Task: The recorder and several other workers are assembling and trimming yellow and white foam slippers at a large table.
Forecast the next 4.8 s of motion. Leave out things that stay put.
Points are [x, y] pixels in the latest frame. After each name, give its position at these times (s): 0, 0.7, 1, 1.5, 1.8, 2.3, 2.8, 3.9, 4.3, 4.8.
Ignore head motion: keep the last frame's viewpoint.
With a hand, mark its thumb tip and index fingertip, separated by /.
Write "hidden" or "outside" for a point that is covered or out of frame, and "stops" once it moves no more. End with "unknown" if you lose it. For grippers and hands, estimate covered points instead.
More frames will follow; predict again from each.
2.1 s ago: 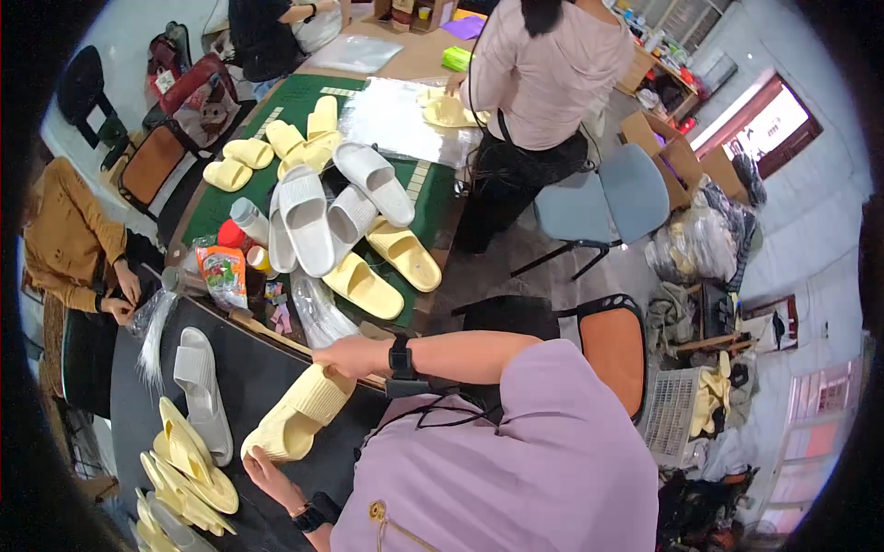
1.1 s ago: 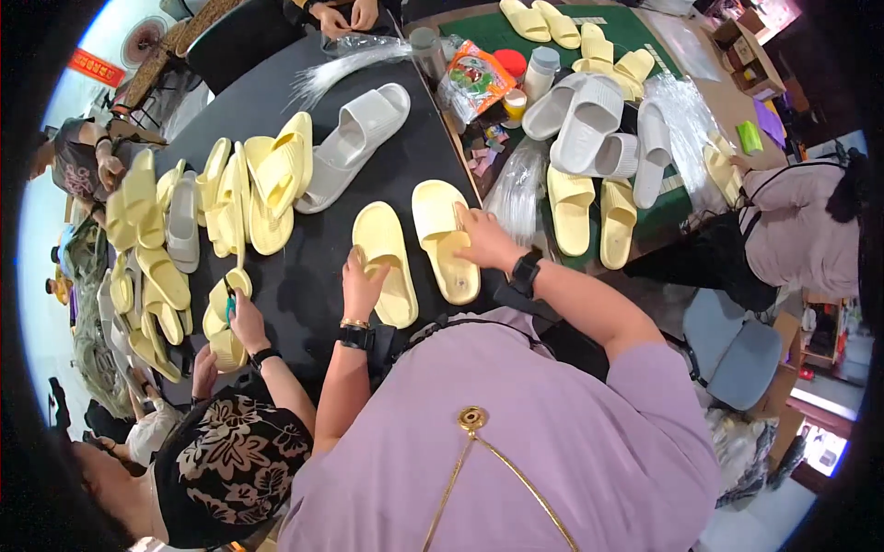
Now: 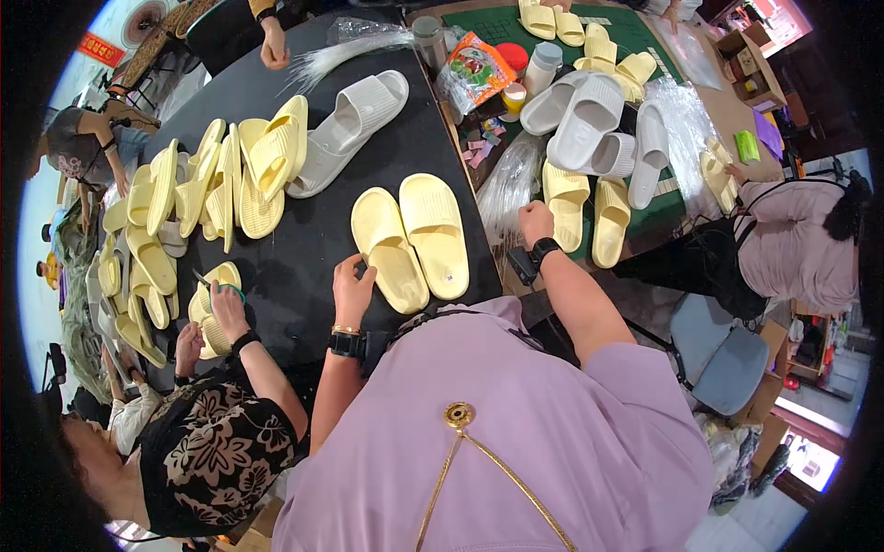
thin clear plastic tie: hidden [436, 271] [438, 264] [426, 241] [416, 250] [428, 271] [436, 302] [392, 260] [386, 263] hidden
left hand: [371, 269]/[357, 256] [409, 262]/[412, 266] [412, 275]/[426, 268] [380, 250]/[396, 254] [390, 253]/[409, 256] [399, 267]/[417, 279] [405, 304]/[398, 325] [388, 263]/[394, 276] [379, 259]/[386, 271] unknown
right hand: [523, 208]/[528, 211] [460, 287]/[459, 283] [460, 284]/[460, 280] [469, 253]/[466, 245] [441, 261]/[429, 242] [444, 262]/[446, 276] [467, 286]/[469, 296] [529, 283]/[527, 291] [526, 332]/[528, 333] [552, 340]/[557, 342]

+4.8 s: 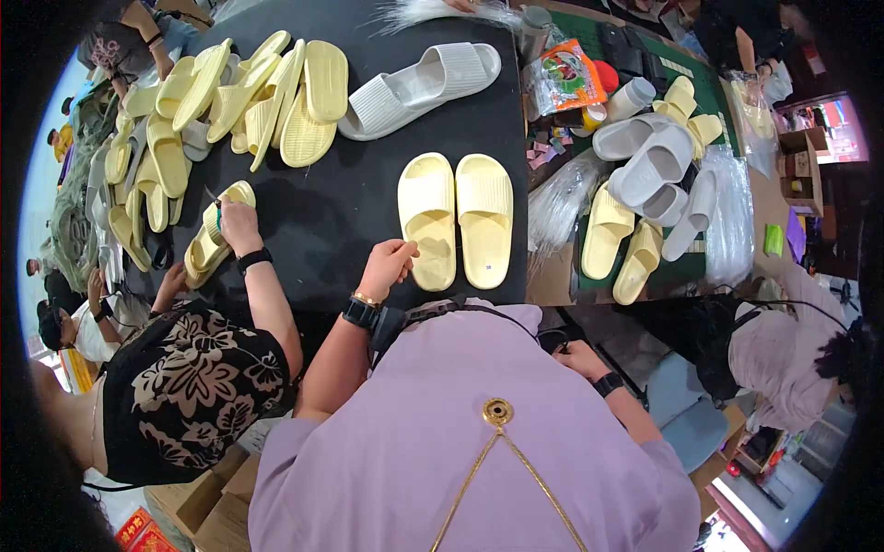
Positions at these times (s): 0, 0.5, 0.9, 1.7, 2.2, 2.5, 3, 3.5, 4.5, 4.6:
right hand: [552, 358]/[556, 361] [558, 376]/[559, 379] [557, 386]/[559, 387] [561, 383]/[565, 381] [505, 244]/[503, 234] [479, 235]/[483, 217] stops

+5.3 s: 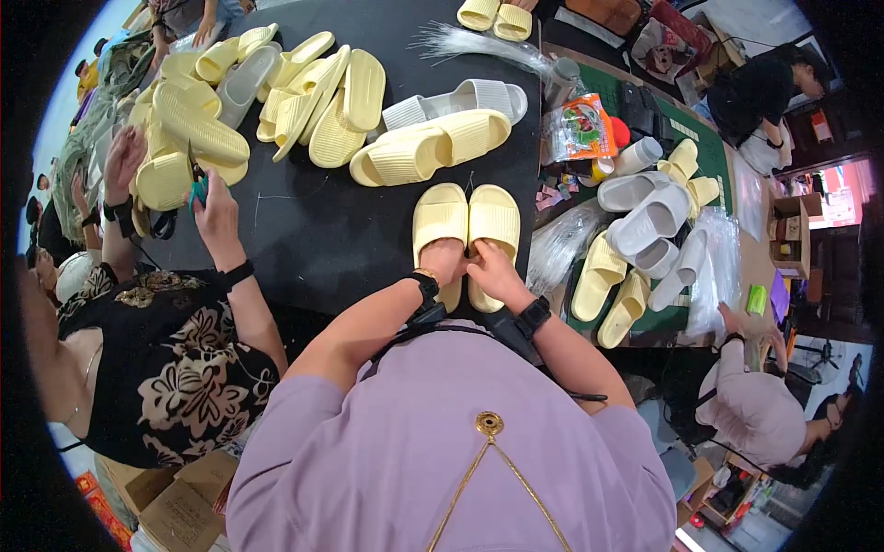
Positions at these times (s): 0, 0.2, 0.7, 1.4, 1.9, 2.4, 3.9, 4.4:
yellow foam slipper: [441, 239] [440, 238] [442, 235] [434, 251] [444, 268] stops
thin clear plastic tie: hidden hidden [475, 188] [470, 201] [465, 213] [462, 209] [468, 221] [453, 219]
left hand: [476, 259]/[456, 255] [475, 258]/[455, 256] [482, 252]/[458, 254] [455, 278]/[441, 263] [455, 218]/[457, 208] [450, 211]/[451, 210] [460, 219]/[457, 218] [442, 216]/[441, 218]
right hand: [473, 265]/[475, 252] [489, 256]/[485, 247] [477, 183]/[482, 186] [457, 207]/[458, 207] [468, 218]/[465, 217] [470, 214]/[467, 212] [472, 229]/[471, 227] [456, 228]/[455, 224]

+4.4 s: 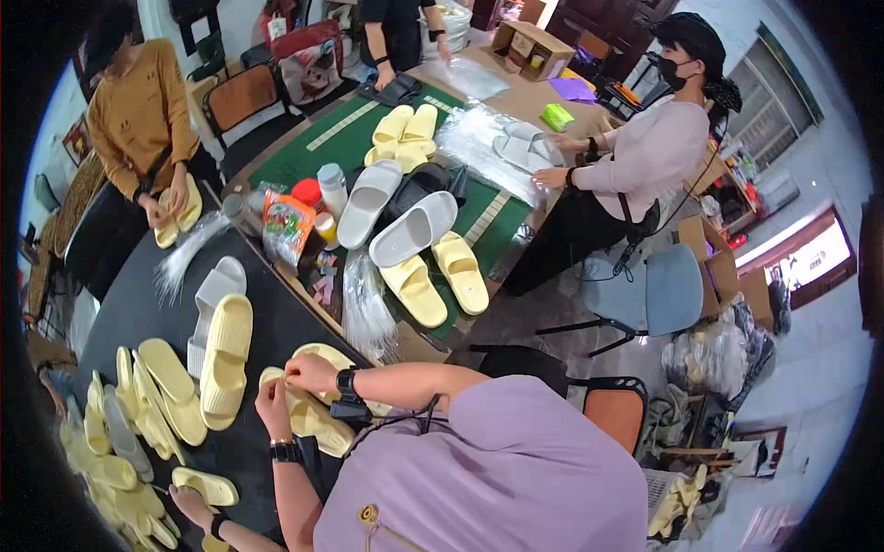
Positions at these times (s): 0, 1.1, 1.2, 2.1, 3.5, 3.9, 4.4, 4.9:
yellow foam slipper: [309, 414] [309, 414] [309, 414] [309, 414] [309, 414] [301, 414] [301, 409] [338, 353]
yellow foam slipper: [336, 373] [336, 373] [336, 373] [336, 373] [336, 373] [336, 370] [330, 357] [363, 304]
yellow foam slipper: [231, 331] [231, 331] [231, 331] [231, 331] [231, 331] [231, 324] [233, 322] [255, 351]
left hand: [278, 382]/[280, 383] [279, 379]/[283, 381] [279, 379]/[283, 381] [281, 382]/[279, 383] [257, 389]/[247, 383] [236, 384]/[199, 391] [233, 380]/[202, 388] [233, 404]/[208, 408]
right hand: [290, 379]/[289, 377] [288, 379]/[290, 377] [288, 379]/[290, 376] [290, 379]/[292, 377] [327, 402]/[332, 398] [315, 423]/[343, 406] [313, 398]/[331, 383] [357, 335]/[367, 331]

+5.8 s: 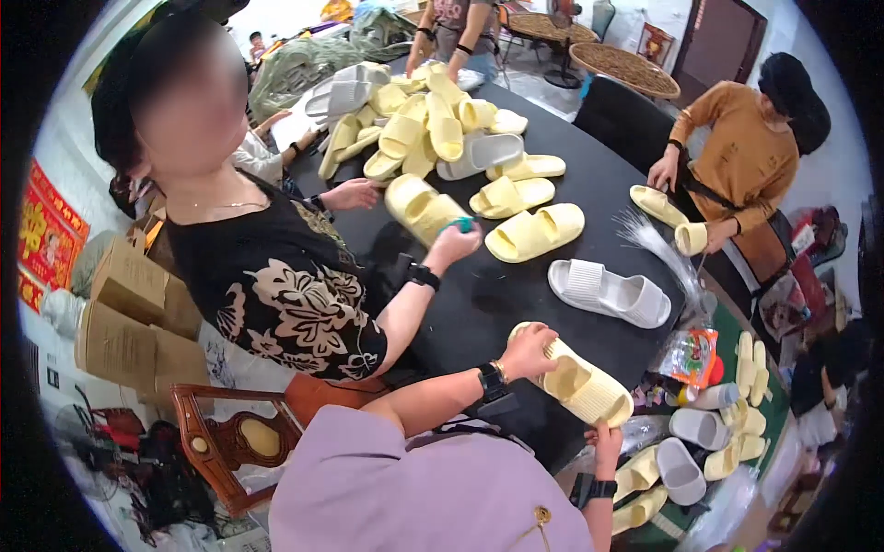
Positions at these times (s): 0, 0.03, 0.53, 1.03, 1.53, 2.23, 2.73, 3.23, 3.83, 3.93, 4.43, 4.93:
yellow foam slipper: [597, 396] [599, 396] [593, 404] [576, 408] [584, 403] stops
thin clear plastic tie: hidden hidden hidden hidden hidden hidden [569, 442] [580, 422] [589, 398] [585, 392] [578, 393] [542, 423]
left hand: [553, 361]/[554, 334] [553, 361]/[554, 334] [553, 367]/[575, 346] [545, 382]/[556, 353] [535, 373]/[543, 359] [529, 371]/[538, 351] [564, 427]/[578, 428] [576, 427]/[576, 424] [593, 365]/[591, 369] [588, 352]/[588, 356] [559, 368]/[552, 374] [531, 398]/[520, 399]
right hand: [605, 419]/[598, 420] [607, 420]/[601, 420] [628, 406]/[636, 393] [592, 429]/[612, 405] [597, 463]/[599, 465] [574, 471]/[573, 478] [571, 456]/[563, 471] [596, 424]/[585, 429] [590, 423]/[579, 428] [587, 422]/[580, 429] [596, 424]/[599, 419] [551, 452]/[554, 457]

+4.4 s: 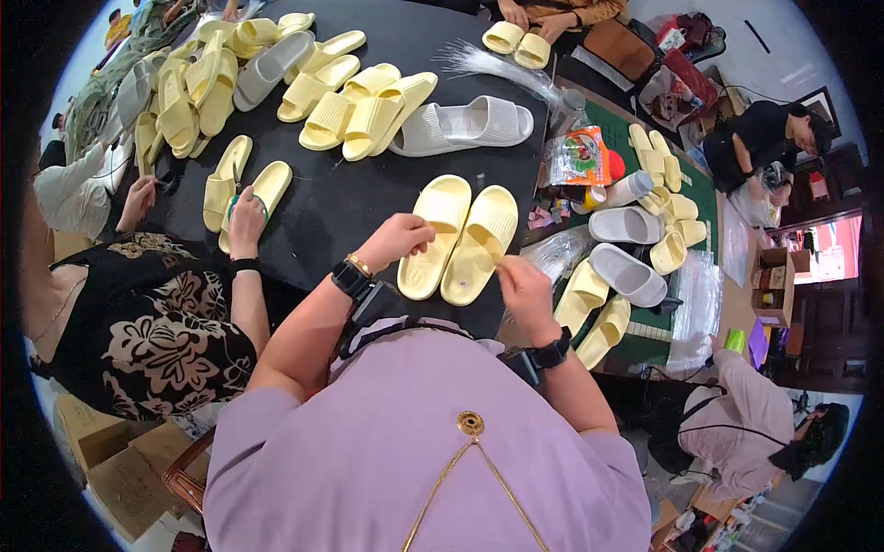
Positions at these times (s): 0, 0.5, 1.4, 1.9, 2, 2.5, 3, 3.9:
thin clear plastic tie: [467, 246] [453, 290] [458, 252] [460, 227] [473, 218] [475, 201] [484, 203] [472, 219]
left hand: [432, 229]/[430, 239] [428, 270]/[419, 276] [438, 245]/[428, 252] [417, 198]/[412, 197] [418, 193]/[411, 191] [426, 187]/[420, 186] [461, 201]/[459, 198] [465, 222]/[463, 219]
right hand: [505, 269]/[504, 263] [478, 315]/[485, 318] [478, 265]/[479, 268] [508, 247]/[507, 239] [523, 236]/[523, 230] [516, 214]/[518, 207] [500, 206]/[504, 202] [482, 222]/[481, 222]

